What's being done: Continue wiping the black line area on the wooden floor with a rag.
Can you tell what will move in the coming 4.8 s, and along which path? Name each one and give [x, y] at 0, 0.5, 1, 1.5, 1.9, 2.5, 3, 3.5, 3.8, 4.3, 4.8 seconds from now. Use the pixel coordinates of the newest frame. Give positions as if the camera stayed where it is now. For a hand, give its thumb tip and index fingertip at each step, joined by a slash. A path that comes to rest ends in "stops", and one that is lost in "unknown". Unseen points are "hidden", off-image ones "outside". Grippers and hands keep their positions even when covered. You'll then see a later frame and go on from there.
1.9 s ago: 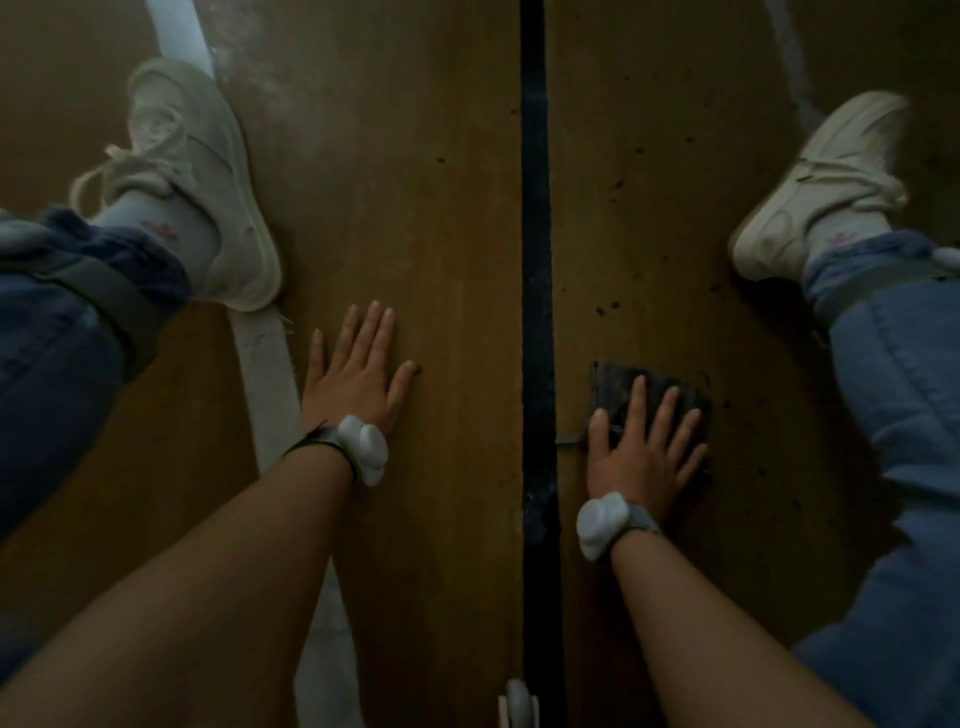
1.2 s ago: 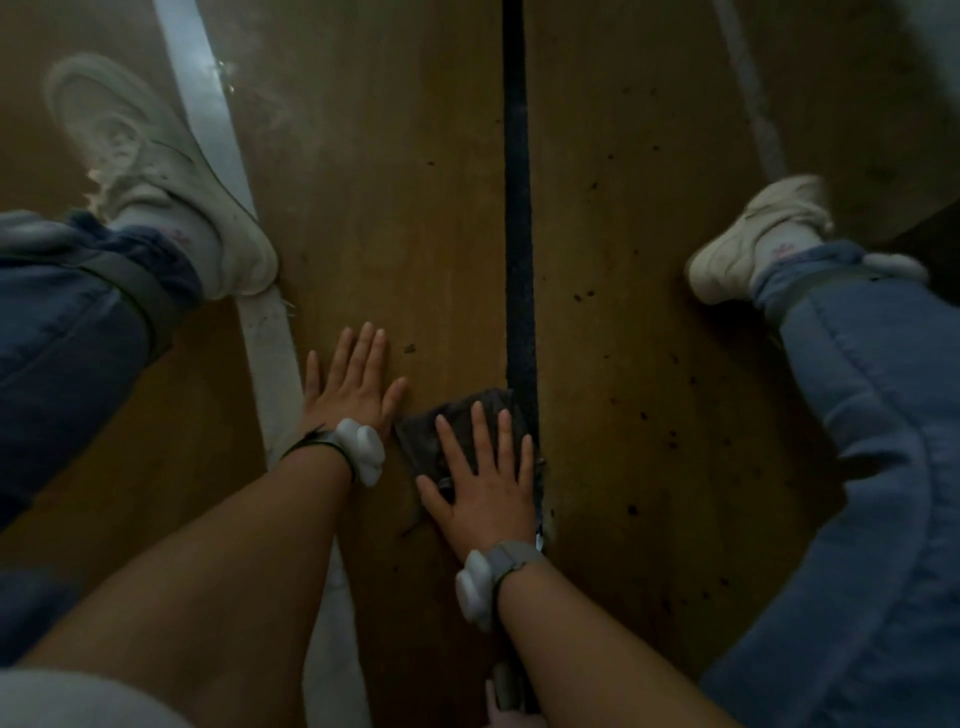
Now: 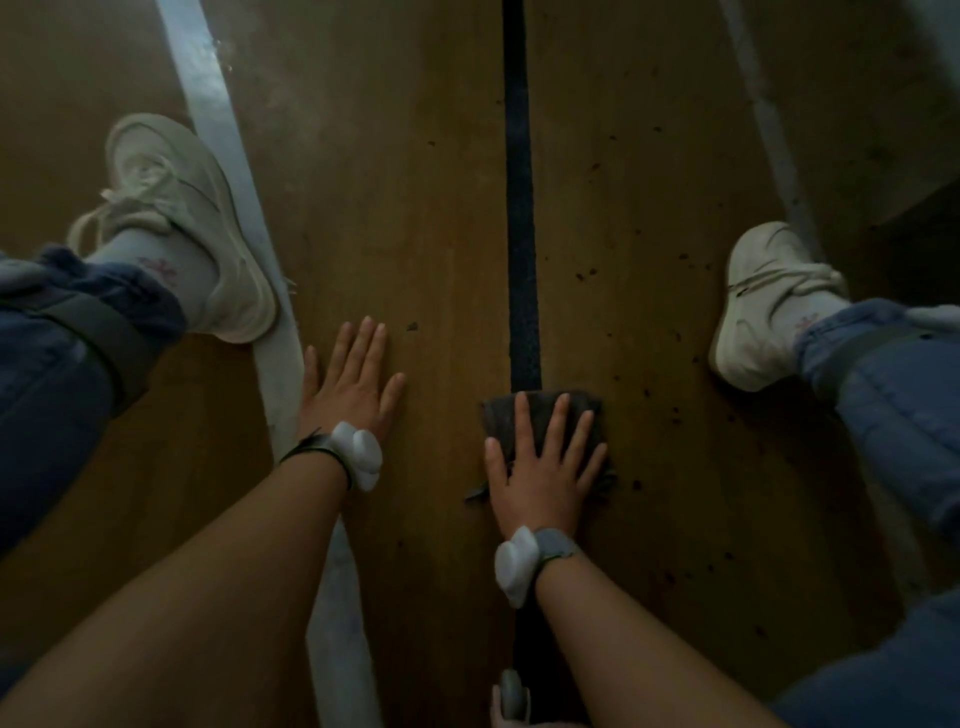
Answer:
dark gray rag: [545, 438] [512, 472] [602, 507] [476, 548] [665, 548] [491, 616] [492, 634] [541, 622] [663, 630] [460, 718] outside
left hand: [399, 369]/[378, 321] [394, 413]/[375, 360] [404, 443]/[380, 391] [403, 442]/[380, 391] [406, 473]/[382, 416] [394, 569]/[362, 503] [395, 566]/[365, 501] [396, 570]/[365, 504] [397, 569]/[366, 503] [379, 617]/[354, 548] [408, 726]/[378, 647]
right hand: [496, 435]/[530, 391] [465, 487]/[489, 431] [550, 493]/[596, 453] [424, 589]/[450, 517] [606, 539]/[654, 505] [429, 653]/[461, 574] [427, 670]/[460, 581] [489, 636]/[515, 571] [609, 619]/[652, 573] outside/[431, 668] [623, 726]/[677, 677]

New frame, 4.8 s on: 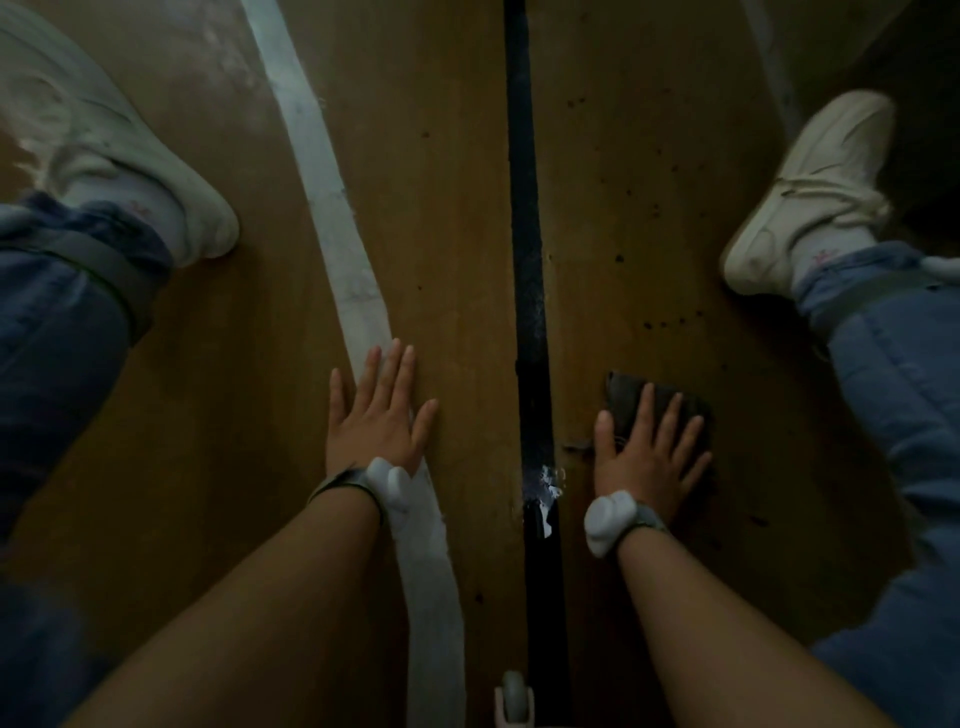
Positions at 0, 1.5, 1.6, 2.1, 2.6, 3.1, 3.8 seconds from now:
dark gray rag: [657, 423] [508, 476] [535, 477] [637, 508] [508, 562] [652, 575] [508, 652]
left hand: [430, 396]/[405, 343] [430, 396]/[406, 344] [427, 402]/[405, 350] [422, 462]/[394, 405] [419, 490]/[397, 429] [421, 544]/[393, 479] [422, 541]/[394, 478]
right hand: [606, 418]/[652, 389] [455, 499]/[486, 437] [488, 495]/[515, 435] [578, 501]/[629, 462] [456, 592]/[477, 524] [592, 567]/[641, 523] [448, 694]/[470, 610]

